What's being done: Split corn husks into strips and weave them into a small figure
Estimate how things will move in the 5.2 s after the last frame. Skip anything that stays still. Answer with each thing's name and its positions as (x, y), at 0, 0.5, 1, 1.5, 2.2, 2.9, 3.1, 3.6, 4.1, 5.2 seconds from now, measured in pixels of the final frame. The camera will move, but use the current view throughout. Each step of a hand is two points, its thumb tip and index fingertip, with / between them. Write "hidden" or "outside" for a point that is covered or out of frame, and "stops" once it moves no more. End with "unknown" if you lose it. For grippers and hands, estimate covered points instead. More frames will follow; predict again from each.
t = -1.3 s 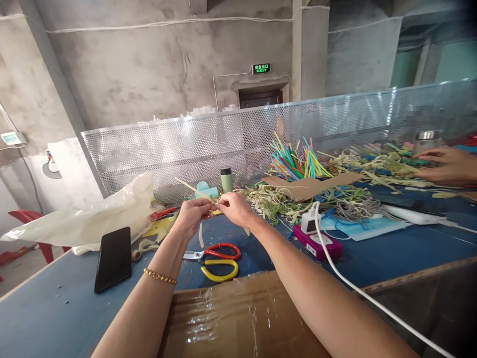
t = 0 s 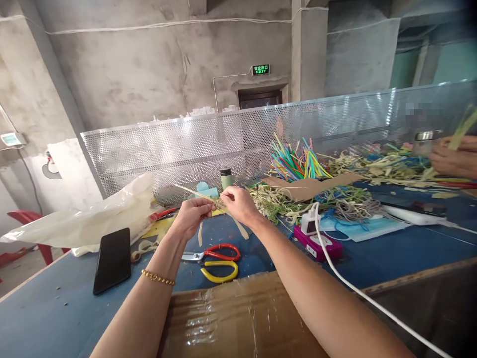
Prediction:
right hand: (224, 198)/(222, 203) (218, 204)/(217, 210) (216, 210)/(216, 210) (217, 201)/(221, 208) (219, 202)/(220, 203) (217, 202)/(219, 204) (217, 202)/(219, 203) (216, 203)/(218, 206) (218, 205)/(220, 208) (221, 210)/(218, 212)

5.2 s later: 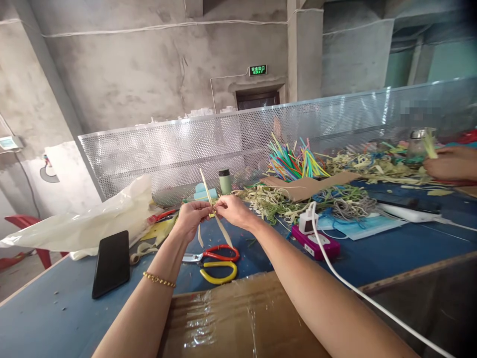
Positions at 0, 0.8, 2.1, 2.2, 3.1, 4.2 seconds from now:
right hand: (219, 211)/(216, 213) (214, 206)/(217, 212) (211, 207)/(215, 213) (210, 208)/(216, 213) (214, 211)/(214, 209) (216, 212)/(215, 215)

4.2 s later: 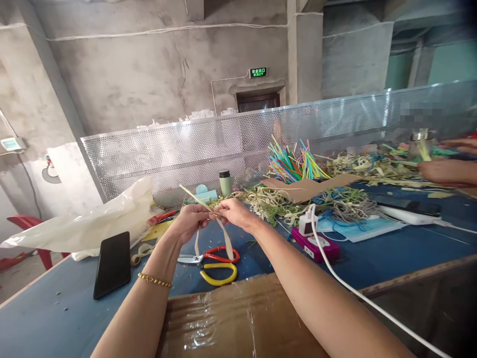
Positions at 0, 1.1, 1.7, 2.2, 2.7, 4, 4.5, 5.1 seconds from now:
woven corn husk strip figure: (212, 213) (214, 209) (218, 209) (218, 209) (211, 208) (219, 208) (219, 204) (219, 203)
left hand: (214, 216)/(214, 217) (216, 211)/(216, 215) (220, 216)/(220, 218) (219, 207)/(216, 215) (209, 204)/(207, 208) (223, 208)/(223, 217) (214, 202)/(214, 211) (216, 201)/(215, 214)
right hand: (216, 213)/(215, 216) (211, 211)/(215, 215) (214, 205)/(219, 209) (220, 203)/(221, 208) (218, 211)/(212, 213) (215, 197)/(220, 205) (225, 196)/(224, 200) (227, 195)/(227, 195)

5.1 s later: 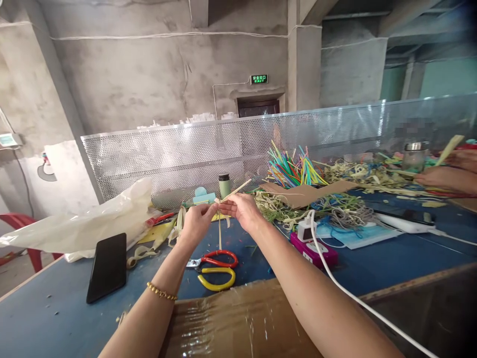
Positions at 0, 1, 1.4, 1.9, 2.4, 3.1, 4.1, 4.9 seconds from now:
woven corn husk strip figure: (218, 206) (215, 210) (213, 211) (214, 211) (216, 210) (208, 212) stops
left hand: (216, 204)/(213, 217) (218, 208)/(215, 214) (215, 211)/(212, 217) (220, 215)/(218, 223) (220, 217)/(221, 222) (212, 210)/(210, 211) stops
right hand: (227, 198)/(226, 198) (222, 202)/(221, 203) (230, 186)/(229, 194) (210, 205)/(211, 209) (213, 194)/(213, 196) (208, 204)/(205, 208) (209, 213)/(209, 219) (218, 215)/(215, 214)

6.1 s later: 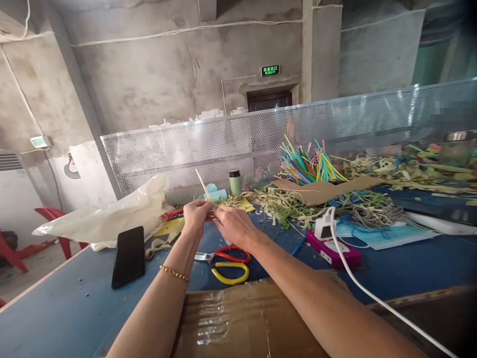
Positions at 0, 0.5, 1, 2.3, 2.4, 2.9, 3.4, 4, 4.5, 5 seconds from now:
woven corn husk strip figure: (212, 209) (216, 211) (223, 209) (215, 208) (215, 208) (216, 209) (215, 209) (218, 205) (227, 209) (226, 208)
left hand: (215, 204)/(214, 206) (217, 204)/(214, 207) (225, 204)/(220, 208) (217, 204)/(213, 207) (217, 204)/(213, 207) (214, 206)/(211, 206) (215, 206)/(211, 206) (219, 205)/(217, 206) (229, 208)/(226, 212) (230, 212)/(225, 215)

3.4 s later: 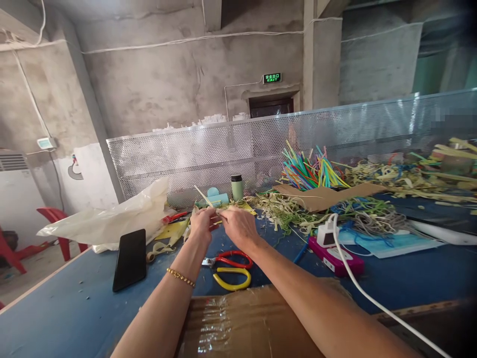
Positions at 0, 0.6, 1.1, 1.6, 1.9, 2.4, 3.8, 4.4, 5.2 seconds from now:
woven corn husk strip figure: (217, 213) (220, 209) (229, 213) stops
left hand: (217, 210)/(213, 210) (222, 209)/(219, 210) (231, 213)/(228, 216) (232, 216)/(228, 220) (224, 213)/(219, 217) (223, 213)/(217, 215) (224, 213)/(220, 214) (226, 210)/(221, 215) (230, 213)/(224, 215)
right hand: (222, 216)/(220, 219) (227, 211)/(224, 214) (232, 216)/(232, 219) (230, 215)/(233, 219) (241, 208)/(241, 208) (227, 220)/(228, 226) (227, 219)/(228, 224) (223, 216)/(227, 218) (224, 223)/(229, 220)

